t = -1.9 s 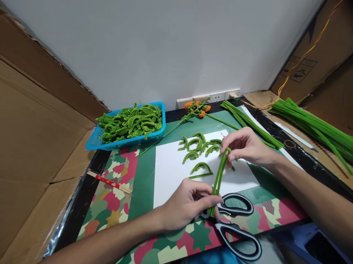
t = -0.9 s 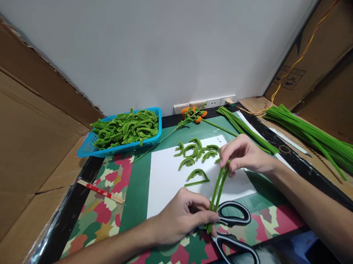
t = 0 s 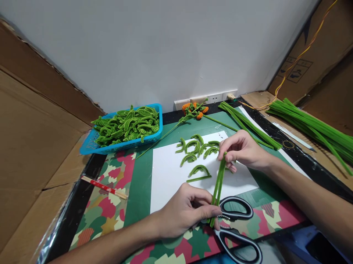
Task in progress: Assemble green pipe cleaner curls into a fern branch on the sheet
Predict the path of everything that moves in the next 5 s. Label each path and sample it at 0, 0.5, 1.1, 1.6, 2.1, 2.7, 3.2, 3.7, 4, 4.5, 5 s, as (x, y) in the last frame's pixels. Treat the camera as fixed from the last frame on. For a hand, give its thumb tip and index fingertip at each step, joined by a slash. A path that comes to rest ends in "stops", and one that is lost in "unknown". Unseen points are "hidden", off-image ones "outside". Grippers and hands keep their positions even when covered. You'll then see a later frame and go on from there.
green pipe cleaner: (218, 187) (218, 187) (217, 180) (215, 174) (214, 172) (235, 186) (235, 213) (204, 165) (198, 168) (197, 174) (199, 173)
left hand: (226, 211)/(210, 227) (224, 211)/(217, 227) (220, 199)/(225, 210) (219, 196)/(215, 210) (216, 191)/(213, 204) (202, 182)/(207, 196) (218, 217)/(210, 218) (181, 169)/(183, 176) (182, 164)/(185, 169) (186, 175)/(187, 177) (191, 173)/(191, 176)
right hand: (224, 162)/(220, 159) (224, 161)/(220, 160) (221, 152)/(216, 153) (221, 147)/(216, 146) (218, 164)/(214, 163) (222, 178)/(229, 185) (218, 234)/(228, 221) (208, 168)/(215, 172) (205, 170)/(207, 174) (204, 173)/(205, 176) (205, 174)/(210, 180)

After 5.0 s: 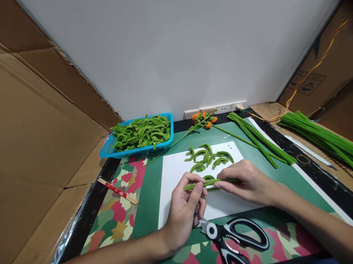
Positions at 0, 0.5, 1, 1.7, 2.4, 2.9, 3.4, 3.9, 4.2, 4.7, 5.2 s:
green pipe cleaner: (210, 183) (211, 185) (213, 184) (211, 177) (209, 178) (212, 178) (211, 178) (210, 178) (210, 178) (207, 177) (216, 195)
left hand: (202, 181)/(201, 184) (210, 185)/(204, 185) (212, 184)/(207, 187) (208, 176)/(202, 180) (208, 178)/(203, 180) (207, 179)/(202, 180) (205, 177)/(201, 179) (205, 177)/(201, 182) (207, 179)/(202, 183) (207, 178)/(203, 182) (210, 193)/(208, 195)
right hand: (216, 184)/(220, 190) (218, 186)/(219, 190) (217, 187)/(222, 190) (228, 171)/(221, 176) (219, 179)/(219, 179) (219, 180)/(219, 179) (221, 178)/(216, 176) (221, 178)/(218, 179) (216, 181)/(216, 185) (216, 179)/(216, 187) (216, 194)/(225, 206)

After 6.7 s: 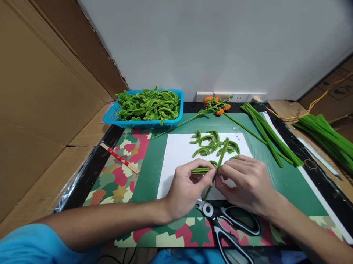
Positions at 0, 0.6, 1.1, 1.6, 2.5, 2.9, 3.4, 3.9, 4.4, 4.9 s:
green pipe cleaner: (215, 171) (213, 165) (215, 166) (218, 171) (223, 163) (224, 166) (220, 160) (219, 157) (230, 141) (214, 151)
left hand: (216, 170)/(215, 172) (216, 166)/(213, 166) (218, 165)/(215, 165) (214, 171)/(220, 175) (222, 164)/(223, 166) (216, 169)/(226, 172) (226, 162)/(220, 165) (224, 158)/(216, 150) (224, 168)/(217, 168) (209, 143)/(204, 154)
right hand: (219, 170)/(226, 183) (225, 169)/(218, 167) (228, 173)/(217, 169) (228, 174)/(219, 173) (234, 169)/(226, 163) (224, 167)/(228, 177) (225, 163)/(223, 165) (222, 159)/(222, 163) (234, 145)/(229, 144) (215, 158)/(215, 160)

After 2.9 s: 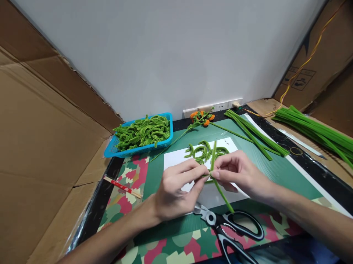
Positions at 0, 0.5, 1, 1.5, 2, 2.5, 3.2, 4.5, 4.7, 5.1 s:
green pipe cleaner: (211, 173) (208, 169) (207, 166) (213, 150) (202, 162) (207, 166) (205, 179) (199, 179) stops
left hand: (205, 177)/(213, 178) (212, 169)/(210, 173) (210, 166)/(204, 160) (214, 175)/(211, 176) (197, 156)/(196, 166) (205, 165)/(208, 168) (214, 178)/(213, 180) (197, 170)/(199, 176) (198, 170)/(200, 178) (202, 173)/(205, 186)
right hand: (210, 175)/(217, 183) (213, 170)/(211, 172) (210, 167)/(211, 171) (215, 153)/(214, 153) (202, 168)/(206, 169) (200, 172)/(205, 179) (211, 171)/(211, 174) (206, 172)/(205, 160) (206, 171)/(205, 167) (207, 173)/(202, 173)

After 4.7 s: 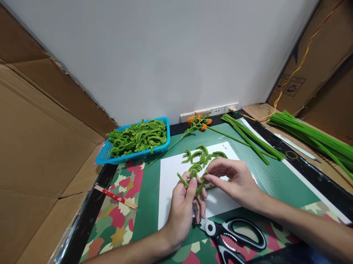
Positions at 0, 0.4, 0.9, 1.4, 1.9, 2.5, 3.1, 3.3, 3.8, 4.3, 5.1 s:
left hand: (198, 177)/(200, 185) (201, 180)/(205, 193) (199, 179)/(199, 187) (200, 180)/(201, 183) (204, 180)/(202, 187) (202, 178)/(202, 183) (204, 178)/(201, 185) (206, 180)/(201, 187) (208, 180)/(204, 187) (209, 182)/(207, 187) (212, 186)/(210, 191)
right hand: (205, 178)/(205, 174) (207, 180)/(202, 180) (206, 181)/(198, 168) (206, 183)/(198, 173) (206, 179)/(199, 179) (206, 178)/(201, 176) (215, 179)/(208, 183) (216, 180)/(209, 185) (215, 183)/(208, 189) (216, 182)/(211, 189) (212, 181)/(208, 183)

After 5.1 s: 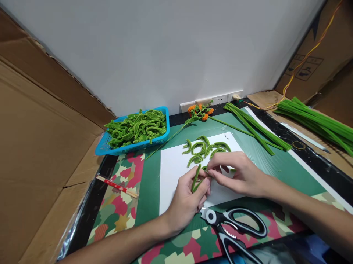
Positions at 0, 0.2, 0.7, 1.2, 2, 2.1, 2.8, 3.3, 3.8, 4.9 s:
left hand: (212, 177)/(210, 182) (213, 178)/(210, 180) (205, 174)/(203, 180) (208, 174)/(204, 176) (204, 173)/(201, 175) (204, 173)/(201, 176) (208, 175)/(207, 178) (206, 173)/(204, 175) (208, 176)/(204, 180) (209, 176)/(205, 180)
right hand: (212, 172)/(208, 174) (216, 171)/(201, 169) (211, 170)/(208, 172) (213, 169)/(210, 172) (208, 175)/(211, 180) (208, 177)/(210, 182) (203, 170)/(218, 183) (207, 176)/(211, 186) (209, 179)/(215, 187) (219, 176)/(206, 174)

